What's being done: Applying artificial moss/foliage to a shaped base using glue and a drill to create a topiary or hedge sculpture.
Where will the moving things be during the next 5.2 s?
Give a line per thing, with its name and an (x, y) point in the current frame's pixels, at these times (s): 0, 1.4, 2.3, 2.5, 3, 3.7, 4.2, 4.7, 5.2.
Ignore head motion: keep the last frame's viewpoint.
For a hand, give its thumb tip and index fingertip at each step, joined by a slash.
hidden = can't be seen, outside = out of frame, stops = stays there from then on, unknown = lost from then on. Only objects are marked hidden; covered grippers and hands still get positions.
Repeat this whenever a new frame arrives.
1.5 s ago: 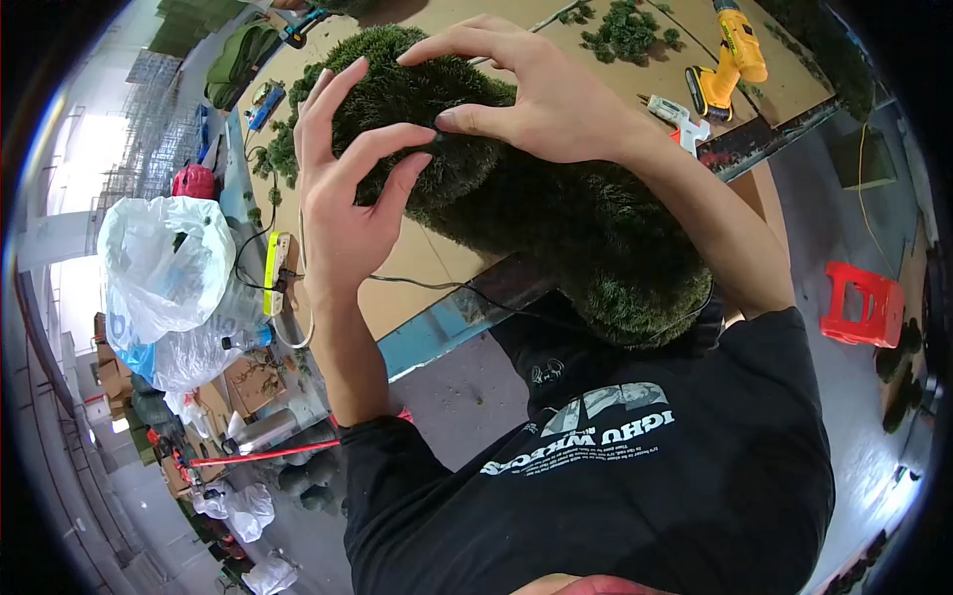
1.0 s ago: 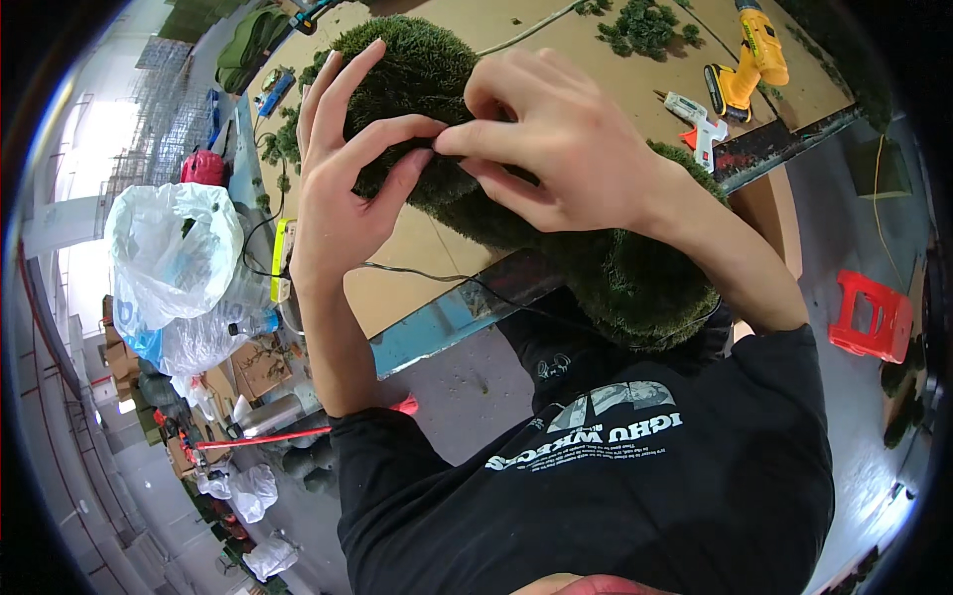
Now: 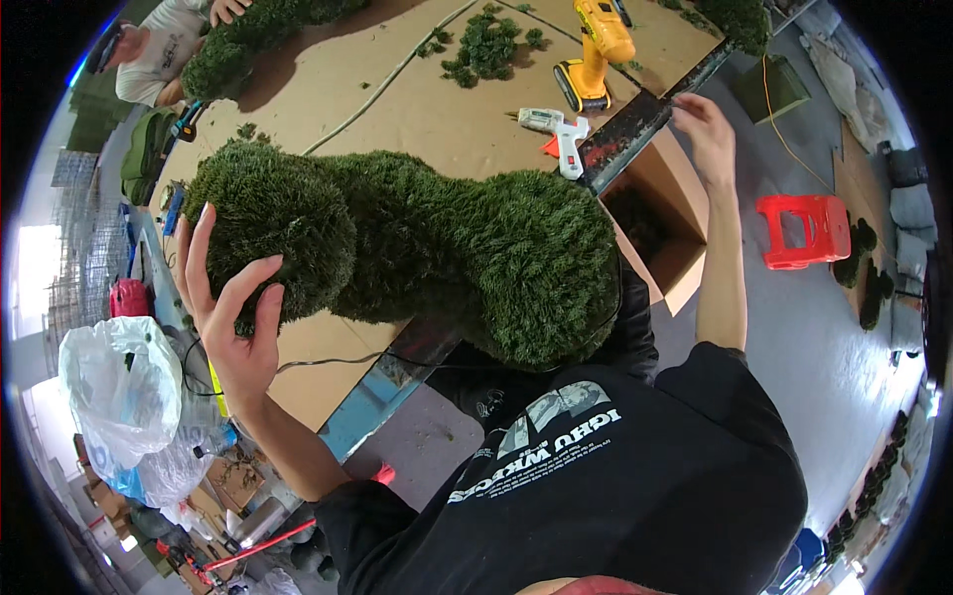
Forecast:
green moss-covered topiary sculpture: (410, 245) (350, 324) (361, 313) (360, 314) (364, 309) (364, 307) (360, 302) (346, 309) (339, 314)
yellow cordless drill: (596, 48) (518, 233) (522, 239) (526, 233) (523, 239) (503, 258) (503, 297) (457, 274) (513, 376)
left hand: (267, 277)/(266, 254) (286, 271)/(286, 244) stops
right hand: (676, 112)/(677, 96) (513, 278)/(468, 208) (518, 293)/(474, 213) (517, 288)/(481, 210) (519, 291)/(474, 209) (490, 297)/(469, 231) (499, 315)/(462, 231) (450, 284)/(422, 212) (507, 370)/(494, 301)

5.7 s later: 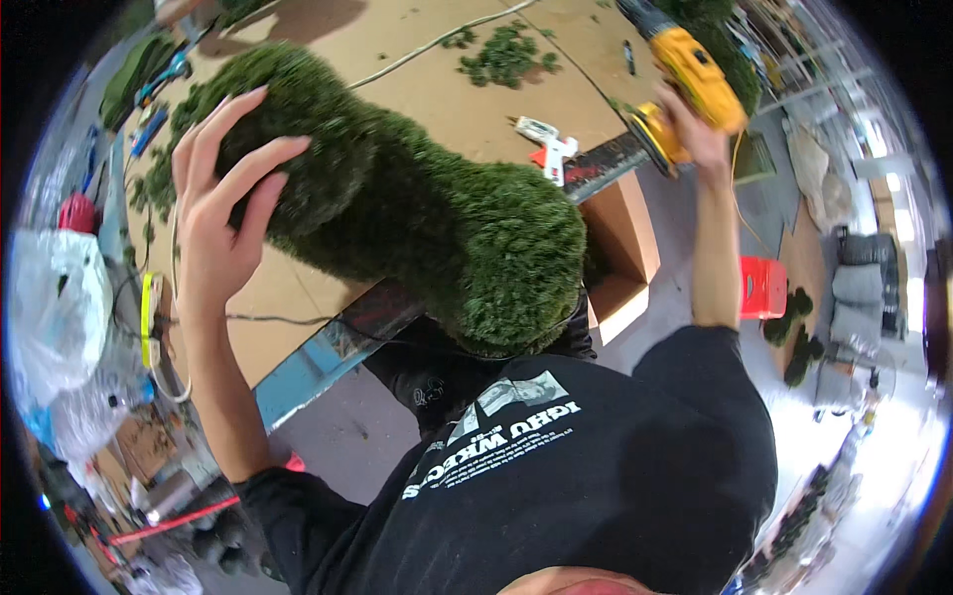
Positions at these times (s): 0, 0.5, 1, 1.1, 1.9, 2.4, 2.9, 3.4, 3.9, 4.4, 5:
green moss-covered topiary sculpture: (410, 201) (413, 199) (409, 197) (408, 200) (387, 236) (364, 242) (371, 245) (387, 234) (418, 208) (422, 206) (396, 228)
yellow cordless drill: (685, 82) (613, 72) (630, 79) stops
left hand: (268, 170)/(292, 138) (255, 188)/(274, 153) (273, 172)/(299, 140) (277, 171)/(301, 140) (282, 171)/(292, 135) (288, 170)/(302, 131) (285, 166)/(299, 126) (284, 167)/(300, 135) (260, 172)/(283, 134) (243, 173)/(260, 136) (267, 174)/(293, 136)
right hand: (658, 93)/(662, 92) (595, 73)/(598, 72) (624, 110)/(635, 89) (626, 111)/(637, 91) (310, 158)/(304, 145) (336, 165)/(329, 154) (332, 161)/(328, 147) (668, 224)/(665, 226) (638, 272)/(642, 276) (634, 269)/(626, 264) (376, 216)/(342, 172)

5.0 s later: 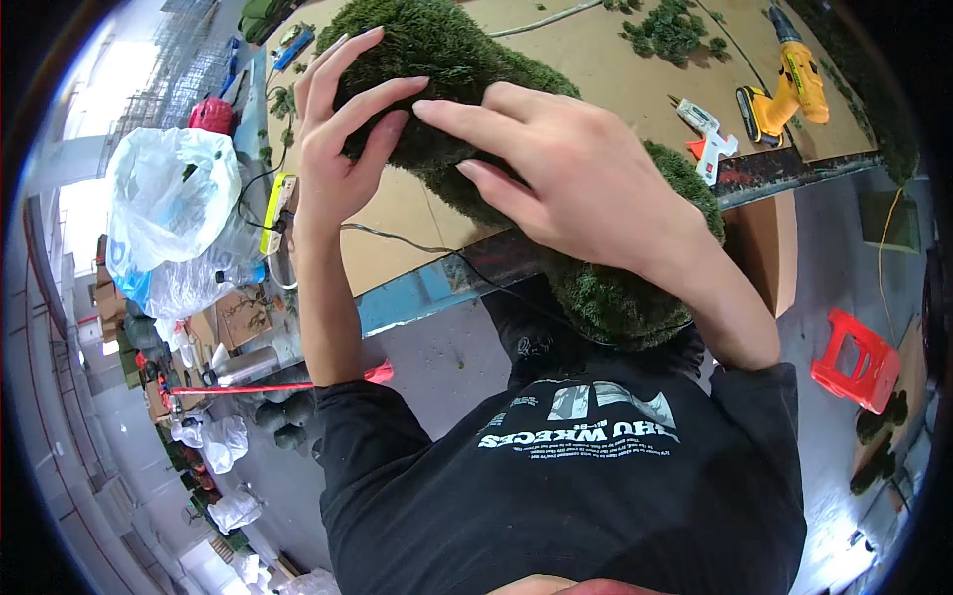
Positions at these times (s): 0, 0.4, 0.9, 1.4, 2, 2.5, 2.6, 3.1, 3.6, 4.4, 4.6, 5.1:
green moss-covered topiary sculpture: (514, 186) (504, 171) (501, 167) (490, 172) (542, 153) (530, 167) (527, 172) (519, 186) (507, 193) stops
white hot glue gun: (707, 137) (707, 137) (707, 137) (707, 137) (707, 137) (710, 131) (724, 121) (793, 96) (585, 138) (544, 146) (539, 147) (533, 147)
left hand: (393, 112)/(418, 80) (399, 115)/(415, 86) (440, 172)/(424, 120) (450, 170)/(441, 125) (447, 163)/(446, 123) (450, 157)/(455, 122) (454, 154)/(463, 121) (456, 146)/(467, 115) (461, 148)/(470, 115) stops
right hand: (491, 171)/(460, 123) (503, 182)/(454, 132) (504, 186)/(454, 129) (503, 169)/(454, 127) (723, 144)/(733, 164) (711, 148)/(721, 162) (731, 145)/(740, 144) (804, 193)/(756, 105) (601, 189)/(594, 161) (584, 185)/(577, 164) stops

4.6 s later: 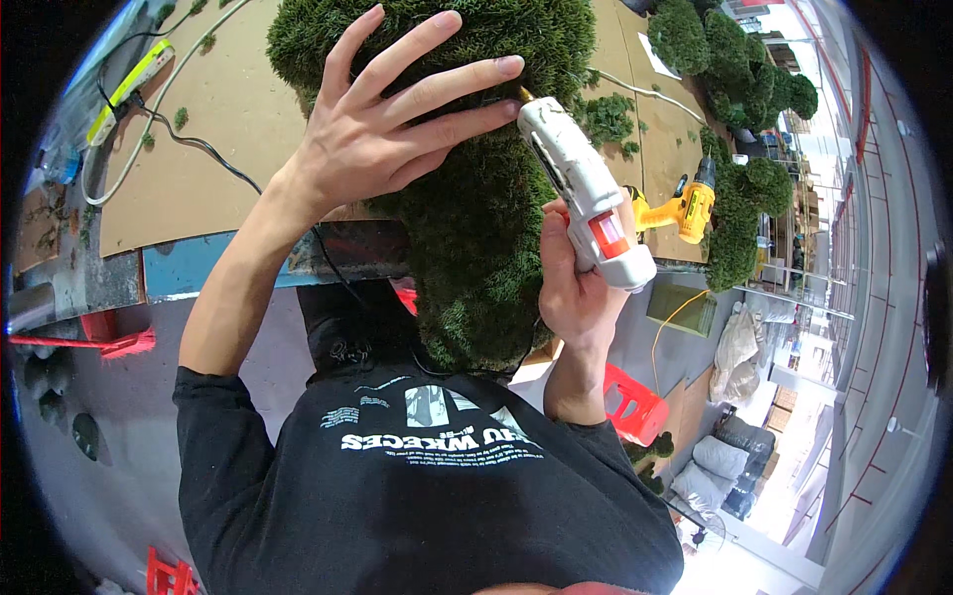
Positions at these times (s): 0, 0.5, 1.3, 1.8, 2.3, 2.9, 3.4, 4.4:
green moss-covered topiary sculpture: (474, 193) (474, 193) (473, 193) (473, 193) (481, 187) (503, 188) (500, 166) (502, 155)
white hot glue gun: (585, 193) (588, 193) (584, 193) (585, 195) (663, 240) (599, 211) (589, 206) (589, 206)
left hand: (447, 128)/(499, 113) (448, 129)/(498, 113) (447, 129)/(498, 112) (445, 127)/(498, 113) (445, 120)/(499, 110) (424, 112)/(480, 104) (405, 115)/(444, 96) (424, 129)/(466, 120)
right hand: (542, 224)/(550, 211) (543, 223)/(551, 209) (543, 226)/(553, 212) (548, 229)/(561, 217) (599, 273)/(615, 243) (583, 211)/(575, 217) (601, 195)/(600, 200) (652, 172)/(653, 158)

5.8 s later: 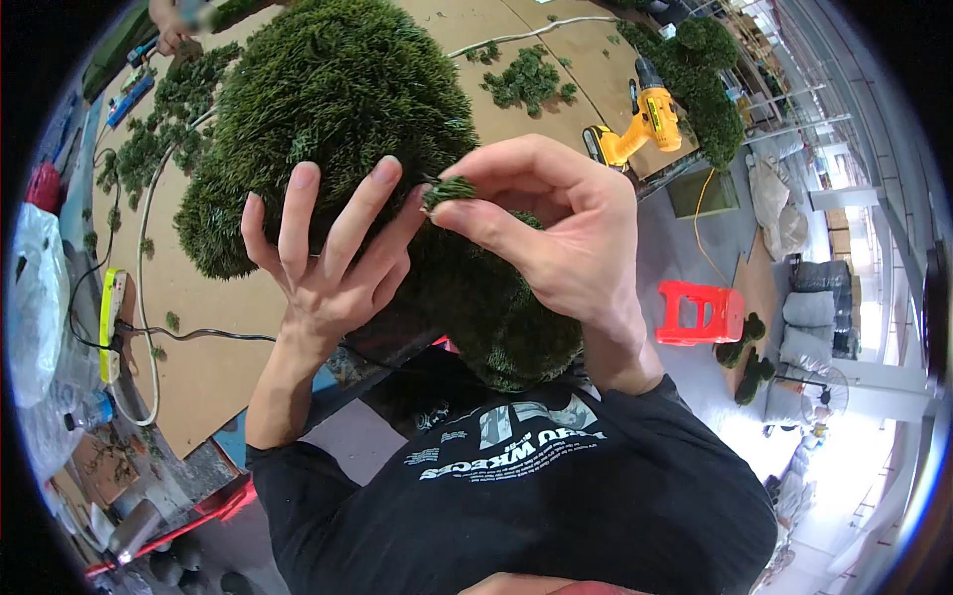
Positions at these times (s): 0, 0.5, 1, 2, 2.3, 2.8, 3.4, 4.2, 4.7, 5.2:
green moss-covered topiary sculpture: (417, 216) (409, 233) (403, 240) (420, 226) (424, 227) (441, 217) (444, 207) (420, 223) (402, 239) (396, 242)
small green foliage sprig: (448, 193) (423, 178) (419, 177) (426, 170) (425, 165) (431, 172) hidden hidden hidden hidden
left hand: (390, 230)/(417, 195) (384, 234)/(405, 210) (379, 229)/(398, 218) (384, 225)/(383, 220) (385, 225)/(380, 218) (399, 229)/(388, 217) (395, 228)/(386, 226) (380, 240)/(366, 223) (388, 160)/(274, 82) (351, 156)/(277, 91)
right hand: (449, 211)/(453, 167) (447, 190)/(441, 164) (445, 185)/(446, 165) (443, 177)/(450, 158) (443, 174)/(454, 160) (448, 172)/(474, 117) (433, 173)/(449, 75) (398, 161)/(458, 68) (416, 151)/(435, 71) (403, 160)/(440, 73)

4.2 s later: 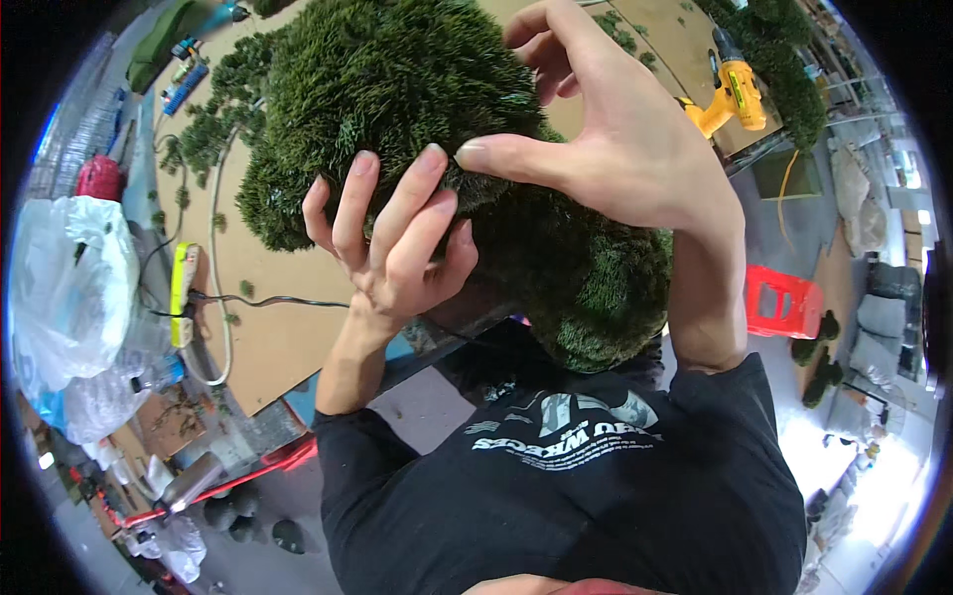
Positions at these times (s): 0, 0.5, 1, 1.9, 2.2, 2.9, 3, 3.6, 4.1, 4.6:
green moss-covered topiary sculpture: (499, 193) (478, 209) (472, 212) (473, 219) (471, 219) (477, 219) (478, 221) (515, 193) (486, 178) (486, 178)
left hand: (455, 214)/(438, 200) (457, 136)/(323, 70) (418, 134)/(329, 77) (403, 139)/(314, 65) (403, 138)/(325, 62) (383, 137)/(310, 67) (390, 135)/(316, 63) (389, 130)/(310, 64) (301, 332)/(268, 314) (473, 454)/(471, 448)
right hand: (466, 140)/(523, 40) (486, 127)/(499, 44) (472, 136)/(505, 46) (464, 131)/(496, 50) (461, 135)/(496, 49) (435, 130)/(486, 51) (487, 130)/(526, 49) (743, 566)/(754, 556) (776, 542)/(793, 537) (581, 453)/(580, 457)

